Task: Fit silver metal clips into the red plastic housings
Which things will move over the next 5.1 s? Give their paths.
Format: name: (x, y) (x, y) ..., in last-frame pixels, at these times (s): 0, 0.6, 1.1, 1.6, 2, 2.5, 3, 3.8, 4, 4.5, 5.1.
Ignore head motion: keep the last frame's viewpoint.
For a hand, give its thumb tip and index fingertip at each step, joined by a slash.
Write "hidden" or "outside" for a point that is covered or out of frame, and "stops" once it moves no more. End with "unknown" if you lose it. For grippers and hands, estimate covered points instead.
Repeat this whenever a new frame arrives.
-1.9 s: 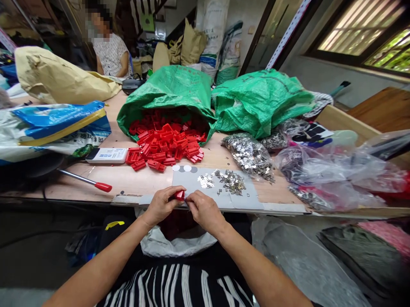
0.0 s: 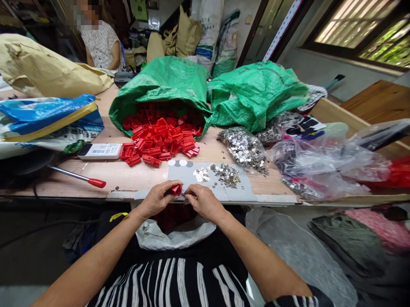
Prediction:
red plastic housing: (176, 189) (177, 189) (172, 192) (172, 195) (173, 196) (176, 202) hidden hidden hidden hidden hidden
red plastic housing: hidden hidden hidden hidden hidden hidden hidden (162, 194) (172, 203) (176, 210) (178, 202)
small yellow-handled metal tool: (185, 194) (185, 193) (185, 192) (183, 195) (185, 195) (186, 202) (180, 197) (172, 191) (185, 198) (194, 198) (205, 198)
left hand: (177, 195)/(183, 185) (177, 195)/(183, 184) (178, 195)/(178, 185) (168, 188)/(171, 187) (169, 190)/(173, 189) (172, 198)/(171, 199) (176, 223)/(173, 208) (160, 198)/(162, 182) (170, 206)/(175, 198) (178, 208)/(175, 193) (181, 208)/(174, 194)
right hand: (188, 196)/(185, 197) (185, 195)/(182, 196) (187, 194)/(182, 191) (179, 202)/(172, 187) (182, 198)/(176, 191) (174, 208)/(177, 202) (163, 179)/(162, 170) (167, 192)/(164, 189) (184, 202)/(181, 196) (221, 185)/(218, 182) (198, 197)/(198, 197)

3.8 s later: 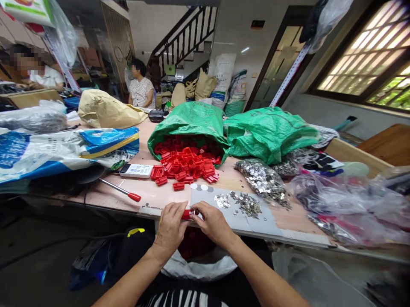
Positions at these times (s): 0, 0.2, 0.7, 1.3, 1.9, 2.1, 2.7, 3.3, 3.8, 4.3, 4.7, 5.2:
red plastic housing: (188, 214) (196, 225) (201, 231) (203, 223) (202, 227) (202, 226) (206, 231) (201, 228) (199, 225) (201, 219) (202, 212) (204, 217)
small yellow-handled metal tool: (196, 212) (208, 221) (217, 222) (229, 222) (219, 226) (217, 225) (223, 230) hidden hidden hidden (225, 213) (220, 217)
left hand: (185, 219)/(188, 203) (194, 228)/(199, 220) (205, 228)/(199, 214) (206, 229)/(199, 215) (203, 230)/(204, 219) (203, 232)/(202, 220) (207, 236)/(209, 225) (205, 233)/(199, 221) (203, 228)/(197, 217) (203, 221)/(197, 210) (207, 218)/(200, 206) (210, 225)/(209, 212)
right hand: (192, 213)/(190, 210) (207, 225)/(205, 219) (241, 214)/(238, 210) (222, 221)/(221, 221) (213, 226)/(210, 229) (218, 224)/(213, 226) (213, 230)/(217, 229) (232, 208)/(230, 208) (231, 203)/(230, 205) (232, 200)/(234, 201) (215, 211)/(217, 210) (213, 216)/(213, 215)

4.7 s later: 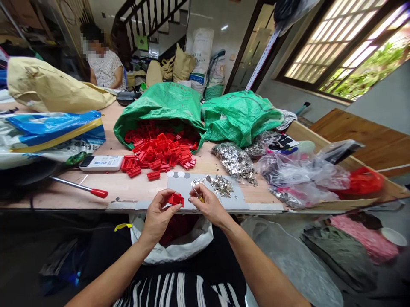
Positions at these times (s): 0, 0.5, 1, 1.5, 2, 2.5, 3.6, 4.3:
red plastic housing: (176, 200) (178, 204) (179, 203) (180, 211) (180, 211) (181, 205) (175, 201) (175, 202)
small yellow-handled metal tool: (200, 197) (195, 201) (198, 205) (191, 216) (193, 219) (198, 203) (183, 205) (184, 204)
left hand: (181, 205)/(175, 193) (184, 211)/(183, 199) (181, 206)/(178, 192) (184, 211)/(185, 197) (183, 212)/(184, 199) (185, 212)/(181, 196) (177, 206)/(180, 196) (177, 208)/(180, 199)
right hand: (190, 197)/(192, 195) (187, 202)/(188, 201) (190, 205)/(189, 204) (189, 220)/(180, 219) (189, 222)/(183, 220) (187, 208)/(191, 205) (188, 207)/(183, 206) (187, 206)/(183, 206)

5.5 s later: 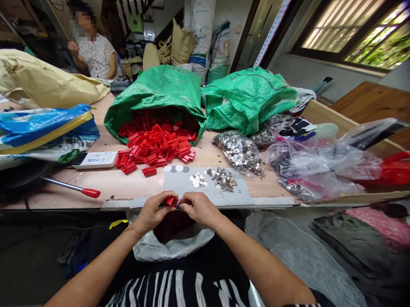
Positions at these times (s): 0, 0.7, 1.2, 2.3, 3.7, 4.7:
red plastic housing: (172, 201) (160, 201) (169, 208) (170, 211) hidden hidden
red plastic housing: hidden hidden hidden hidden (170, 227) (171, 207)
small yellow-handled metal tool: (180, 205) (186, 199) (179, 208) (178, 208) (181, 215) (210, 177)
left hand: (173, 206)/(177, 197) (165, 200)/(163, 195) (163, 200)/(168, 200) (165, 207)/(165, 212) (168, 221)/(174, 212) (174, 212)/(167, 199)
right hand: (184, 206)/(179, 206) (185, 203)/(178, 197) (175, 205)/(168, 201) (173, 215)/(170, 206) (184, 216)/(178, 208) (203, 178)/(203, 178)

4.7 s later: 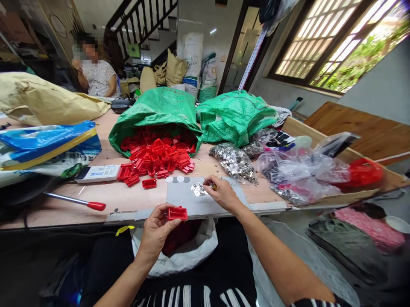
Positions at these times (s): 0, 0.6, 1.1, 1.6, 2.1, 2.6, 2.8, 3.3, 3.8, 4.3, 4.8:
red plastic housing: (177, 214) (176, 216) (176, 219) (178, 222) (182, 225) (185, 230) (184, 231) (175, 218) (174, 217) (175, 219) (173, 217)
small yellow-handled metal tool: (211, 185) (192, 215) (191, 215) (197, 213) (197, 218) (201, 221) (198, 222) hidden hidden hidden (210, 197)
left hand: (181, 218)/(173, 207) (178, 221)/(176, 209) (178, 222)/(176, 211) (180, 225)/(180, 214) (185, 229)/(185, 218) (187, 236)/(187, 222) (185, 236)/(183, 223) (176, 222)/(170, 212) stops
right hand: (204, 186)/(204, 186) (190, 217)/(187, 217) (186, 216)/(182, 217) (184, 217)/(189, 215) (189, 222)/(191, 218) (193, 229)/(190, 220) (191, 230)/(189, 223) (209, 190)/(207, 189) (204, 188)/(203, 188) (208, 186)/(206, 186) (202, 197)/(199, 196)

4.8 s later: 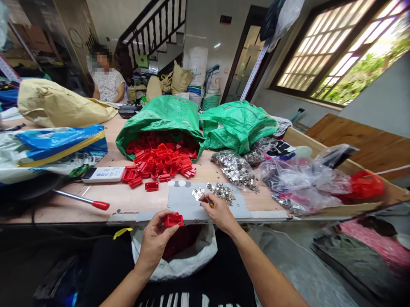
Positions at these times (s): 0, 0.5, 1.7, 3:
red plastic housing: (174, 220) (176, 223) (185, 220) (176, 212)
small yellow-handled metal tool: (210, 203) (195, 214) (196, 215) (187, 218)
left hand: (178, 225)/(173, 214) (180, 226)/(180, 216) (187, 231)/(186, 210) (178, 218)/(182, 205)
right hand: (202, 202)/(200, 201) (185, 213)/(183, 211) (191, 223)/(190, 216) (190, 219)/(185, 219)

